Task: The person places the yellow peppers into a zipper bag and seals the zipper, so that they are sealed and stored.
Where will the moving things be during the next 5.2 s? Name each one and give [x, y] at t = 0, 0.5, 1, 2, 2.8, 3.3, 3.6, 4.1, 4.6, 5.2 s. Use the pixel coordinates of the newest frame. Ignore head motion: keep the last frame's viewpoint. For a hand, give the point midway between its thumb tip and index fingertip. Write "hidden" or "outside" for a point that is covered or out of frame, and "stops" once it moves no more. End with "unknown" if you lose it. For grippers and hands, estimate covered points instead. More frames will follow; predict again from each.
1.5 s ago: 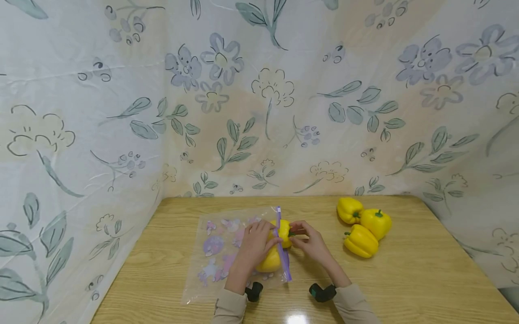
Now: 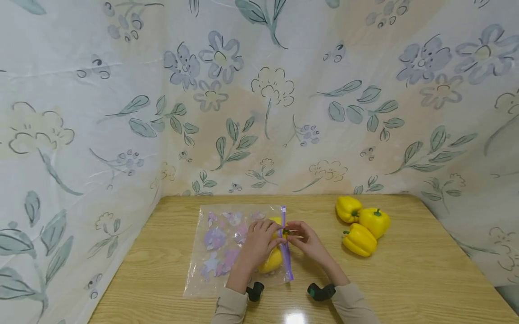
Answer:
right hand: [290, 231] [288, 232] [287, 234] [300, 234] [329, 234] [345, 236] [357, 237] [368, 241] stops

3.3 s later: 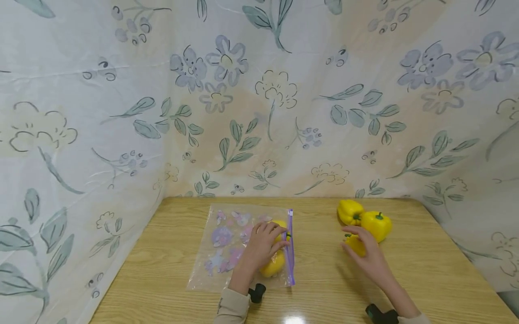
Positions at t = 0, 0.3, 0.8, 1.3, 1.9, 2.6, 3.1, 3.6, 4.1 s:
yellow bell pepper: [358, 244] [358, 244] [358, 244] [361, 241] [360, 243] [353, 244] [344, 242] [333, 241] [323, 242]
right hand: [346, 238] [358, 239] [369, 243] [369, 245] [367, 244] [360, 246] [351, 246] [341, 244] [331, 244]

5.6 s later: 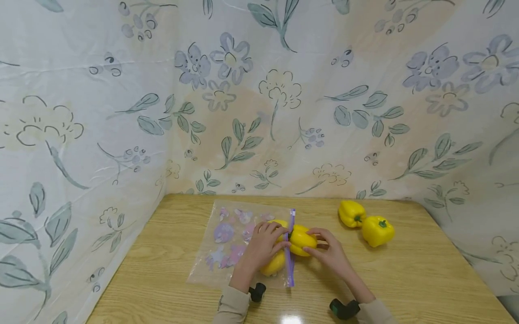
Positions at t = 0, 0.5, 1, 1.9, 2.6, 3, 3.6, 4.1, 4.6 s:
yellow bell pepper: [302, 241] [296, 240] [292, 237] [286, 236] [286, 235] [285, 234] [281, 232] stops
right hand: [309, 242] [302, 240] [298, 237] [294, 236] [300, 238] stops

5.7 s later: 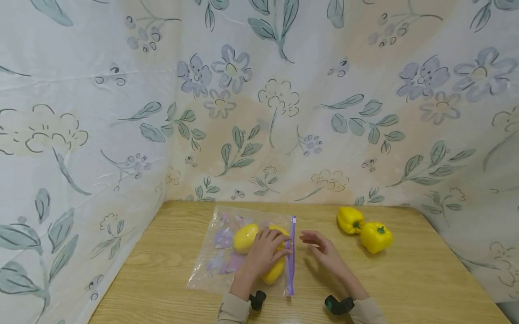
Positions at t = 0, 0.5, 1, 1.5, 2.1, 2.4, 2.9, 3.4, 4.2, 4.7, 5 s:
yellow bell pepper: [375, 238] [375, 238] [375, 238] [375, 238] [375, 238] [375, 238] [375, 238] [375, 235] [375, 236] [368, 235] [361, 236]
right hand: [307, 239] [318, 235] [330, 233] [346, 230] [365, 229] [370, 229] [374, 231] [377, 232] [380, 236] [376, 235] [368, 235]

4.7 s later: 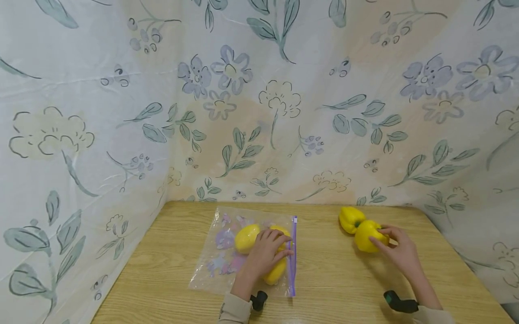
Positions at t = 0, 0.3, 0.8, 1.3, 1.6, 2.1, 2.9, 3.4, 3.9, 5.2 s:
yellow bell pepper: [370, 236] [362, 237] [344, 239] [330, 241] [323, 244] [313, 248] [302, 255] [298, 257] [296, 259] [286, 262]
yellow bell pepper: [274, 270] [274, 270] [274, 270] [274, 270] [274, 270] [274, 270] [274, 270] [274, 270] [274, 270] [254, 264]
right hand: [378, 236] [370, 236] [352, 239] [338, 242] [331, 244] [322, 249] [313, 256] [308, 260] [310, 258] [303, 260]

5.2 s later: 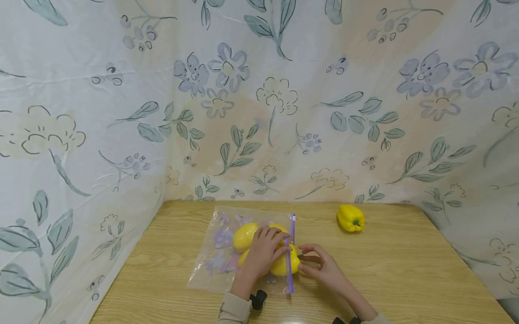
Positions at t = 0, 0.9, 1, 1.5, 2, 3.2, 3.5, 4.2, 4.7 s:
yellow bell pepper: [285, 260] [281, 262] [280, 262] [276, 263] [274, 264] stops
yellow bell pepper: [252, 262] [247, 260] [246, 260] [243, 261] [240, 260] stops
right hand: [302, 258] [298, 260] [298, 260] [295, 261] [293, 260] [297, 256] [304, 251] [320, 238] [337, 225]

